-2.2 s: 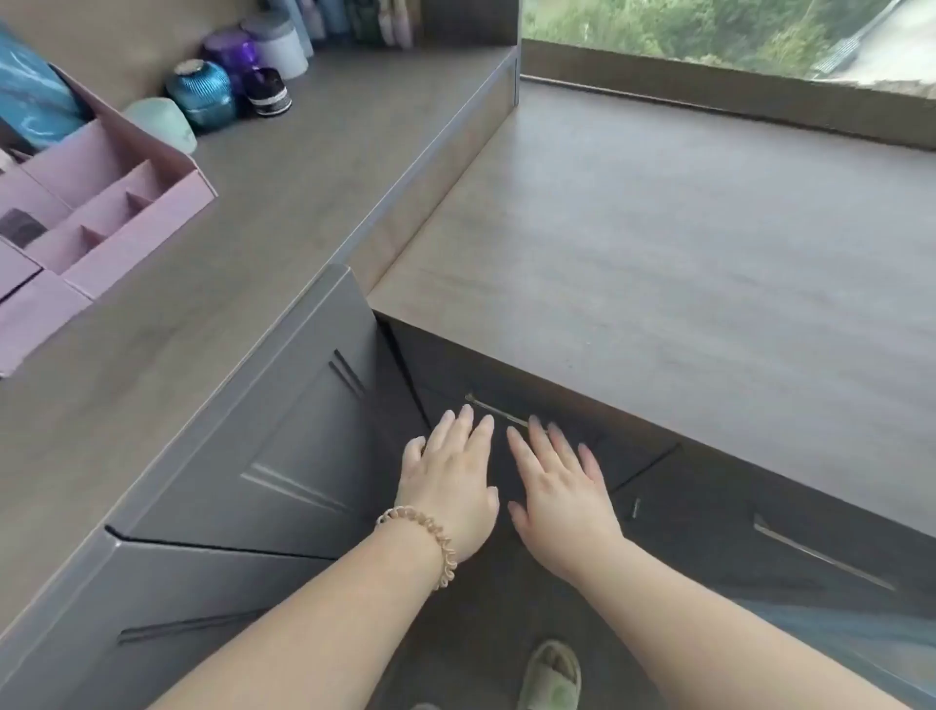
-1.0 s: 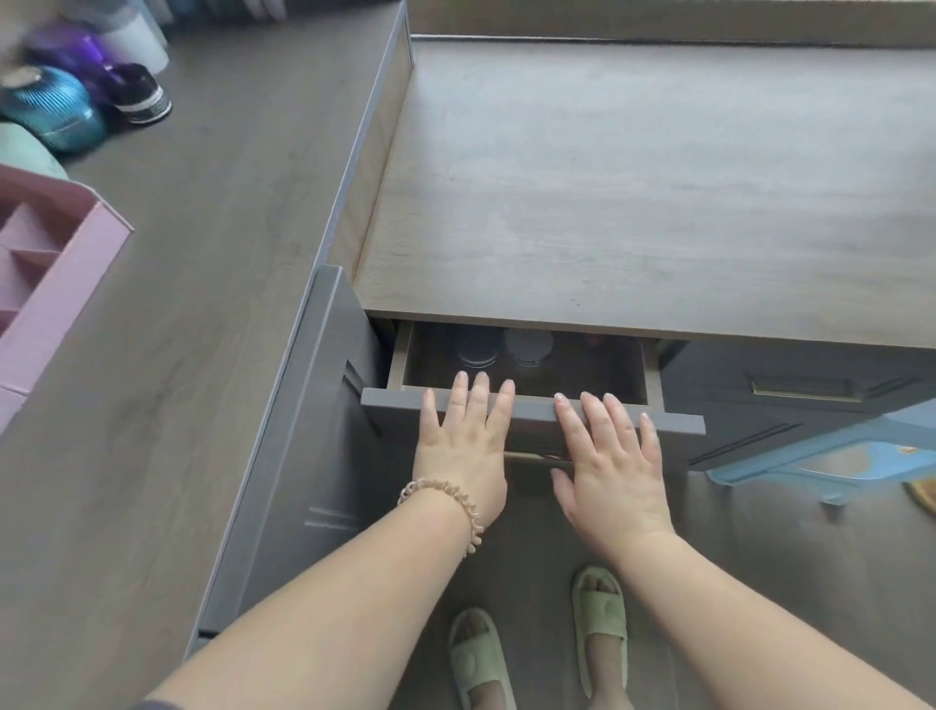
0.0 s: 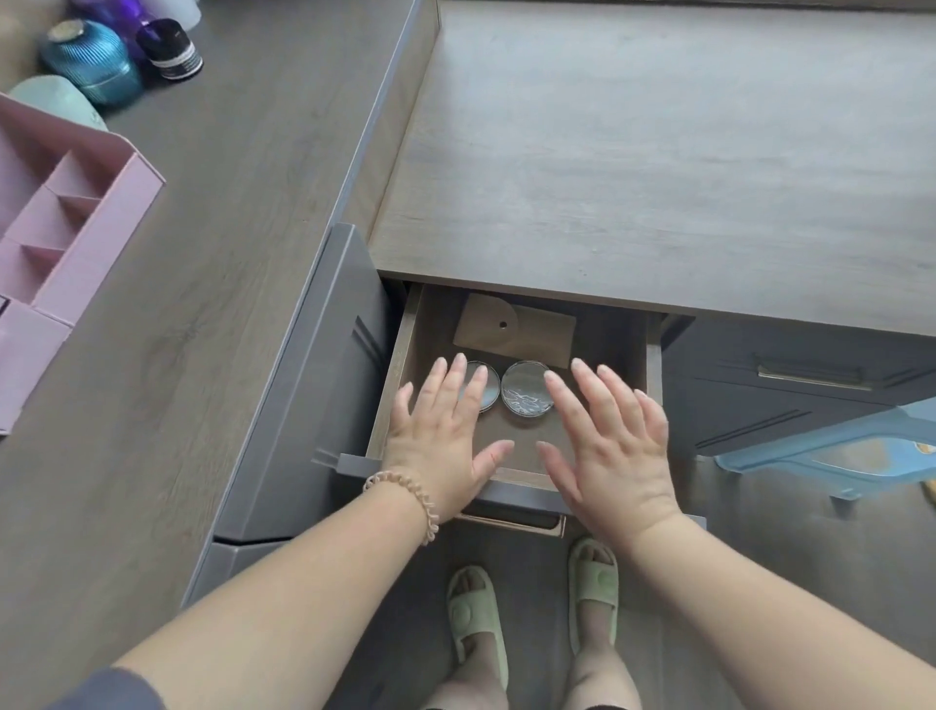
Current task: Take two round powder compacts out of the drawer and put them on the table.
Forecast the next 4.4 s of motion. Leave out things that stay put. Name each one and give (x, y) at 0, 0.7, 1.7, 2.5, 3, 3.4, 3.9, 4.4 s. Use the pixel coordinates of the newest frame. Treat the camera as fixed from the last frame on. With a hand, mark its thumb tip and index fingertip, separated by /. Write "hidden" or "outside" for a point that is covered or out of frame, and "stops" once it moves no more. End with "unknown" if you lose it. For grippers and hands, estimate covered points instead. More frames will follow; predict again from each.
round silver powder compact: (483, 386) (484, 409) (634, 338) outside outside outside outside outside
round clear-lidded powder compact: (528, 388) (522, 411) (704, 356) outside outside outside outside outside
left hand: (509, 436)/(482, 364) (489, 431)/(485, 364) (649, 369)/(643, 265) outside outside outside outside outside
right hand: (544, 441)/(555, 377) (521, 449)/(520, 383) (684, 414)/(691, 330) outside outside outside outside outside

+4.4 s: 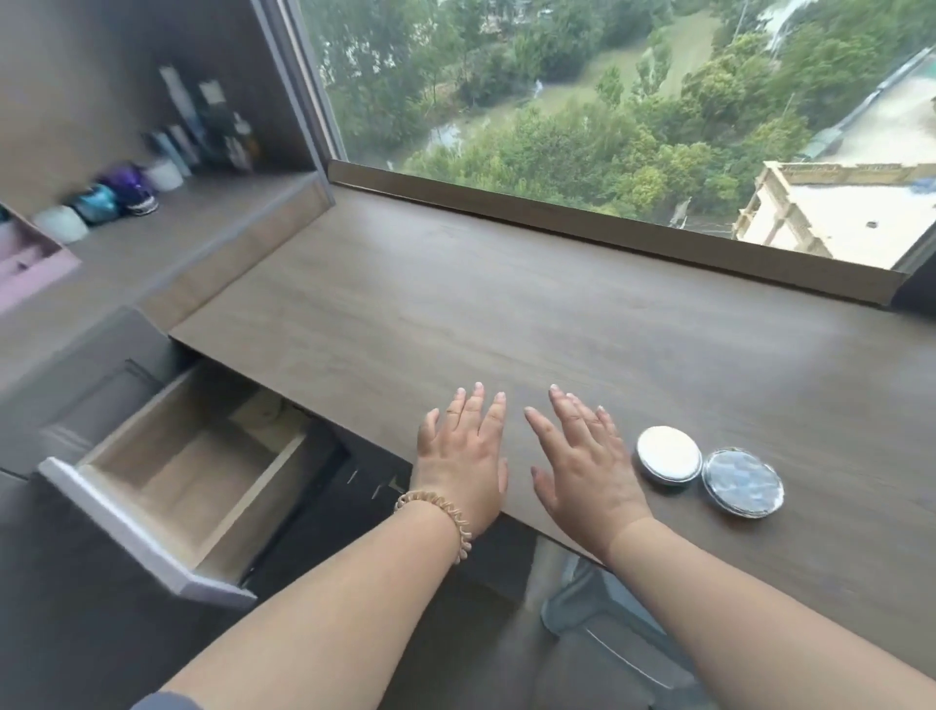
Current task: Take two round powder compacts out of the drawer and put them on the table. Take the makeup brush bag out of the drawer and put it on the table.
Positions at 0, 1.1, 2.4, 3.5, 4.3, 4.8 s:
beige makeup brush bag: (268, 419) (268, 419) (207, 415) outside outside (931, 560)
left hand: (503, 445)/(498, 381) (160, 444)/(167, 408) (192, 424)/(184, 409) outside/(655, 597) (907, 585)/(889, 501) (886, 575)/(858, 520)
right hand: (537, 483)/(534, 421) (210, 444)/(219, 408) (214, 441)/(215, 426) outside outside (905, 579)/outside

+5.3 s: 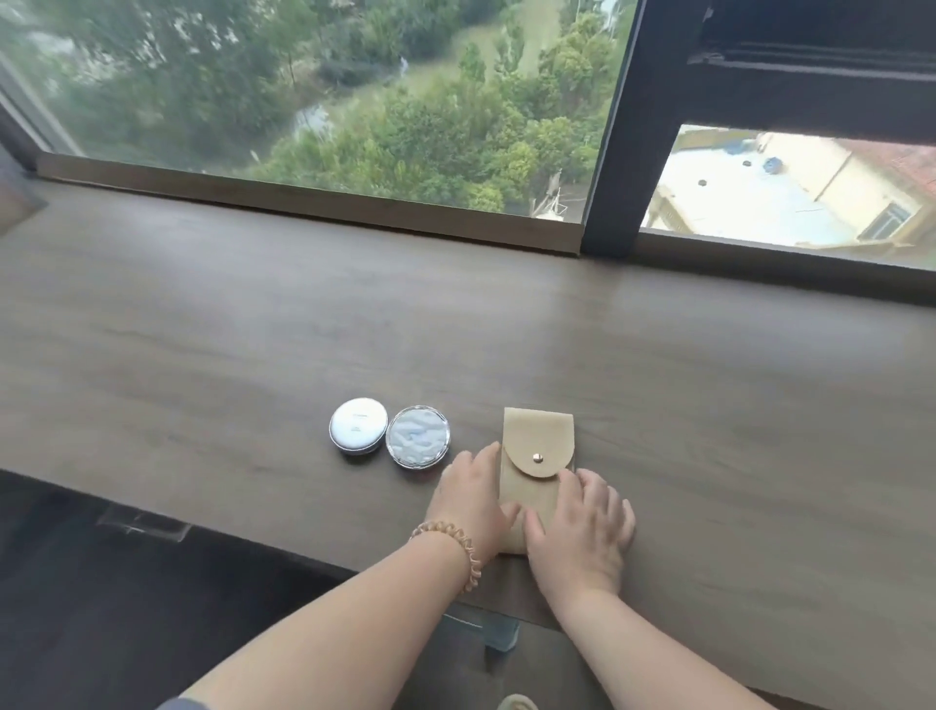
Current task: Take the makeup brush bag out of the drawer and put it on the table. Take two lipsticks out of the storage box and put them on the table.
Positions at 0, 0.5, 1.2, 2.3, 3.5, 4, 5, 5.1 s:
left hand: (516, 496)/(498, 442) (234, 472)/(209, 412) outside outside outside outside outside outside
right hand: (525, 520)/(555, 484) (286, 476)/(304, 408) outside outside outside outside outside outside

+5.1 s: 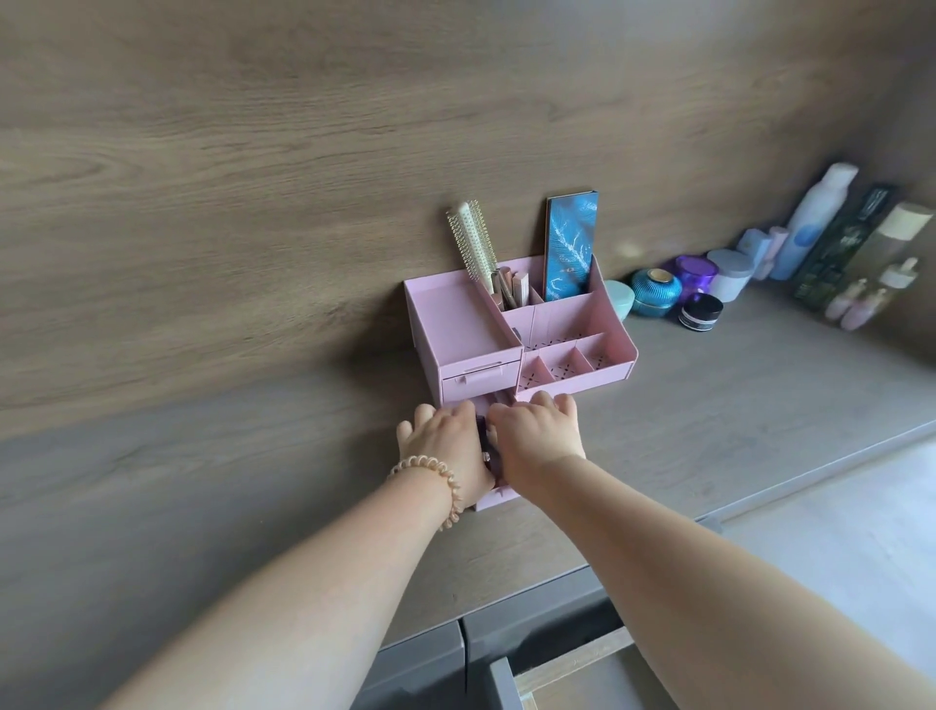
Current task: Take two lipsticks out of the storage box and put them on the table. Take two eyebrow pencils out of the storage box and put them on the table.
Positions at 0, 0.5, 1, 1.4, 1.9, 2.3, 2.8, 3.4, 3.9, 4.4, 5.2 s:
black lipstick: (486, 441) (594, 447) outside hidden hidden hidden hidden hidden hidden hidden hidden
left hand: (497, 461)/(477, 429) (596, 466)/(591, 410) outside unknown
right hand: (509, 439)/(497, 425) (621, 464)/(627, 416) outside unknown

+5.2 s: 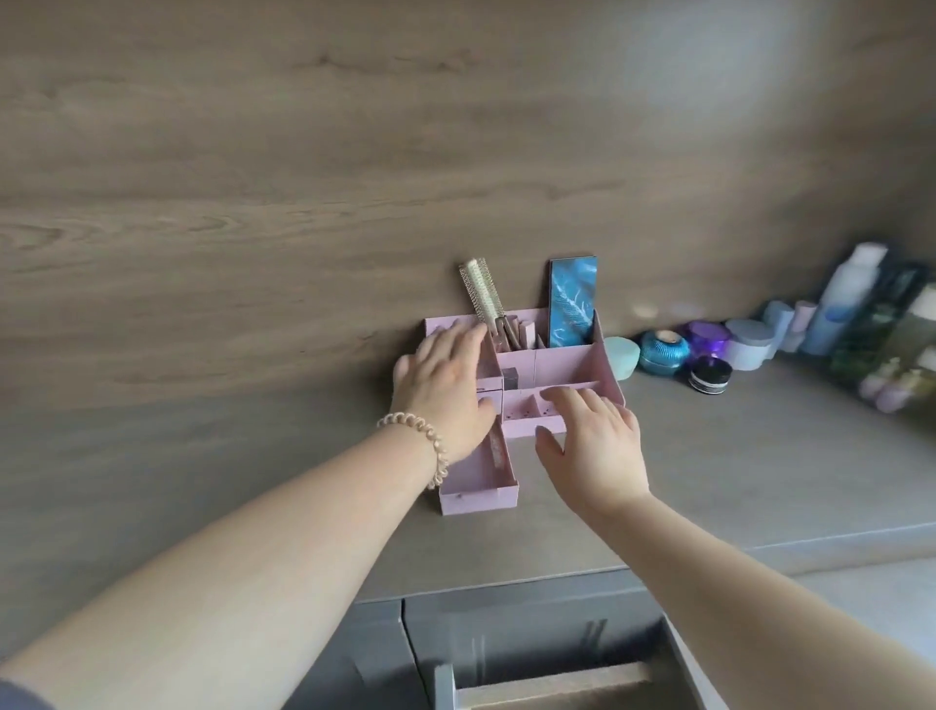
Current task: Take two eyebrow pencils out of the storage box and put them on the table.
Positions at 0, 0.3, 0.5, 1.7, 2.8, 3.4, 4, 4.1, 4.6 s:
brown eyebrow pencil: (506, 332) (506, 332) (506, 332) (508, 324) (553, 373) (852, 648) hidden hidden hidden
brown eyebrow pencil: (513, 332) (513, 332) (513, 332) (516, 324) (567, 373) (876, 681) hidden hidden hidden
left hand: (485, 392)/(478, 319) (497, 387)/(494, 325) (504, 365)/(487, 312) (501, 362)/(483, 320) (502, 369)/(490, 328) (747, 650)/(761, 701) unknown
right hand: (547, 434)/(550, 404) (547, 389)/(542, 369) (528, 352)/(527, 341) (501, 330)/(506, 324) (575, 340)/(569, 352) (885, 596)/(878, 620) unknown

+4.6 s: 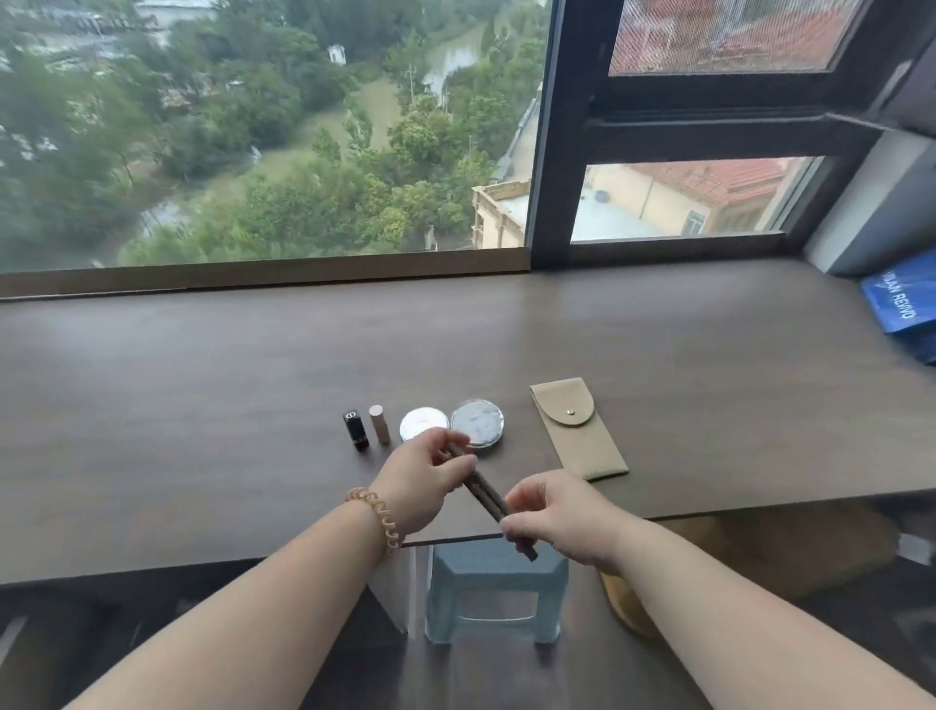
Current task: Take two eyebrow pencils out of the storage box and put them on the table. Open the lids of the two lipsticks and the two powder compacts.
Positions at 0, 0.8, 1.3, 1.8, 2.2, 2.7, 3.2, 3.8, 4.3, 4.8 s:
black lipstick: (355, 429) (355, 429) (355, 429) (355, 429) (355, 429) (329, 407) (345, 359) (399, 360) (366, 354) (359, 356)
brown eyebrow pencil: (487, 498) (514, 424) (510, 419) (505, 422) stops
brown eyebrow pencil: (496, 502) (533, 412) (520, 415) (515, 420) stops
black lipstick cap: hidden hidden hidden hidden hidden hidden (320, 338) (248, 286) (325, 346) (313, 343)
left hand: (473, 457)/(469, 444) (529, 454)/(518, 451) (524, 438)/(514, 442) (464, 434)/(457, 432) (341, 441)/(333, 441) (331, 408)/(330, 400) (348, 339)/(331, 355) (269, 285)/(266, 278) (373, 347)/(355, 341) (360, 347)/(345, 340)
right hand: (502, 528)/(504, 529) (524, 429)/(534, 429) (523, 428)/(530, 420) (488, 404)/(486, 405) (367, 416)/(366, 396) (307, 396)/(322, 389) (311, 365)/(340, 378) (374, 369)/(388, 348) (350, 363)/(358, 358) (346, 364)/(351, 355)

